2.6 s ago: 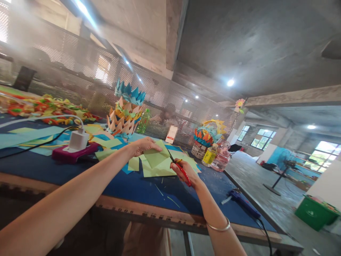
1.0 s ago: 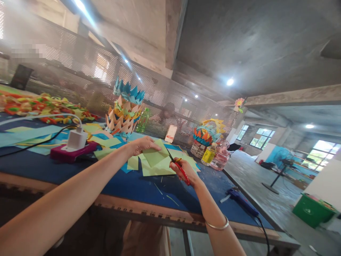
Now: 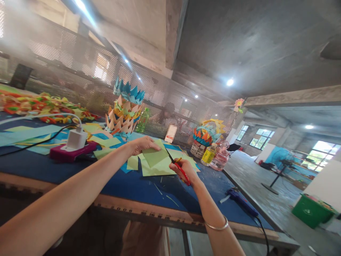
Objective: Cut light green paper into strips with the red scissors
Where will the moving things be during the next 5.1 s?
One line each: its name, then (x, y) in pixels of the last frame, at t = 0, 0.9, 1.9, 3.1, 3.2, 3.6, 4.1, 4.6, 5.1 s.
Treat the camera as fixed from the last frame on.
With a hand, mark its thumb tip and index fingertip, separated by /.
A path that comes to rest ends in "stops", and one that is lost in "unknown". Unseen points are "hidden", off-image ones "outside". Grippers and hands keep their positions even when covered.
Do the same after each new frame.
small light green paper square: (156, 154) (155, 155) (157, 158) (157, 157) (158, 158) (159, 163) stops
left hand: (162, 150)/(160, 151) (162, 151)/(160, 152) (164, 155)/(164, 156) (165, 154)/(164, 155) (165, 153)/(164, 155) (166, 158)/(166, 159) (166, 158)/(166, 160) stops

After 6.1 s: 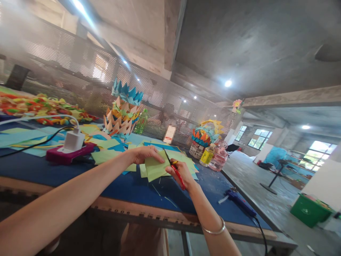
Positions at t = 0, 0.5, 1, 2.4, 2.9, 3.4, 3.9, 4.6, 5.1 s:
red-handled scissors: (174, 169) (174, 169) (180, 166) (185, 162) (186, 162) (184, 162) (181, 165) (177, 166) (176, 166)
small light green paper square: (157, 166) (157, 166) (159, 160) (167, 163) (168, 161) (166, 160) (160, 144) stops
left hand: (164, 162)/(165, 163) (164, 163)/(165, 163) (165, 157)/(164, 158) (170, 158)/(170, 156) (172, 157)/(169, 157) (171, 160)/(169, 161) (163, 143)/(161, 143) (165, 146)/(163, 145) (165, 147)/(163, 146)
right hand: (165, 168)/(173, 171) (165, 167)/(174, 172) (173, 157)/(175, 166) (177, 155)/(176, 156) (178, 154)/(178, 156) (176, 154)/(177, 157) (177, 154)/(173, 161) (169, 159)/(173, 171) (169, 159)/(174, 170)

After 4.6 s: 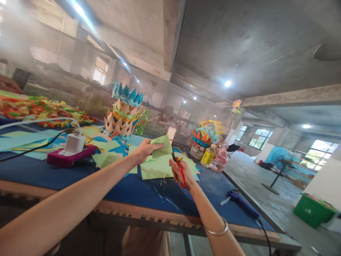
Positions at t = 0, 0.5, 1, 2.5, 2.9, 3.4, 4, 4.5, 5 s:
small light green paper square: (161, 146) (162, 147) (161, 147) (161, 146) (162, 149) (164, 151) (163, 151) (163, 152) (164, 154)
left hand: (166, 147)/(164, 147) (166, 148)/(164, 147) (166, 148)/(163, 147) (166, 147)/(163, 146) (167, 148)/(164, 149) (169, 150)/(166, 151) (169, 150)/(167, 151) (168, 152)/(166, 149) (170, 154)/(167, 152)

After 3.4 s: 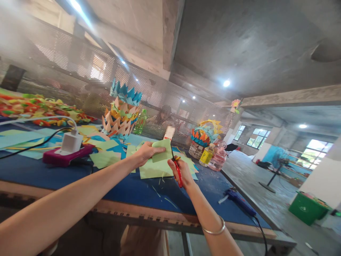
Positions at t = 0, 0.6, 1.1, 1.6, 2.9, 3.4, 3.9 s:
small light green paper square: (162, 150) (162, 150) (162, 151) (163, 153) (163, 155) (164, 158) (164, 157)
left hand: (167, 150)/(165, 150) (168, 150)/(165, 150) (167, 151)/(164, 149) (168, 153)/(166, 152) (169, 155)/(166, 151) (170, 158)/(169, 156) (170, 158)/(168, 154)

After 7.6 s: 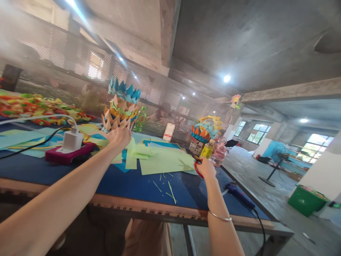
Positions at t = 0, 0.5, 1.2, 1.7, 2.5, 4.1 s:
red-handled scissors: (198, 166) (202, 174) (207, 175) stops
small light green paper square: (132, 144) (138, 138) (142, 142) (155, 151) (152, 141) (155, 146)
light green paper strip: hidden hidden (183, 157) (168, 143) (171, 144) (168, 146)
right hand: (197, 163)/(199, 160) (200, 164)/(205, 165) (190, 156)/(188, 154) (160, 157)/(160, 159) (175, 148)/(175, 149) unknown

